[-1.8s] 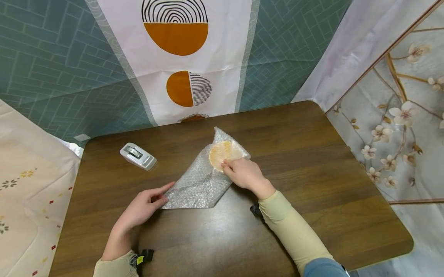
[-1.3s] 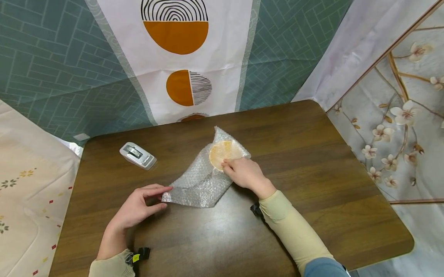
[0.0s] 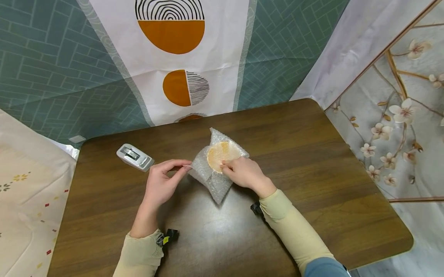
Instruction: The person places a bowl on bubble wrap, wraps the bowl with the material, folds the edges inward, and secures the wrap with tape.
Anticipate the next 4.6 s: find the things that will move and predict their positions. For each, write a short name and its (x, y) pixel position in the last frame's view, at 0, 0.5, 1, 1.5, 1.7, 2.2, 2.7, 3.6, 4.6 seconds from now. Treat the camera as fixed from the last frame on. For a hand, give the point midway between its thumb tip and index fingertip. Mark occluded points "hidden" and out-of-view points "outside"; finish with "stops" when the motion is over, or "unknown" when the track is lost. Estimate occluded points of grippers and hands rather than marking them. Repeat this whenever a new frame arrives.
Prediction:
left hand: (188, 166) (184, 164) (188, 162) (201, 163) (204, 165) (205, 165) (213, 176) (212, 175) (138, 162)
right hand: (219, 165) (219, 165) (219, 165) (220, 172) (225, 173) (227, 176) (221, 160) (218, 165) unknown

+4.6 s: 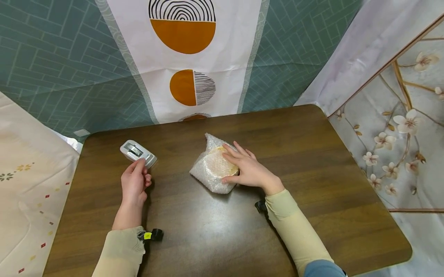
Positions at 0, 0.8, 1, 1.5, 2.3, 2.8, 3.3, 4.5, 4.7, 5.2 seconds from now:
strip of clear tape: hidden (143, 155) (145, 154) (146, 160) (153, 164) (156, 168) (158, 171) (218, 162) (223, 164) (227, 165)
left hand: (142, 159) (146, 154) (142, 153) (146, 160) (156, 165) (154, 168) (153, 174) (215, 166) (219, 167) (223, 167)

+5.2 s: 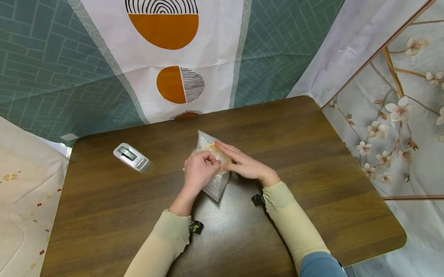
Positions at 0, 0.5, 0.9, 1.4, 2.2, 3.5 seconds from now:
left hand: (215, 165) (215, 167) (213, 165) (211, 163) (208, 162) (200, 146)

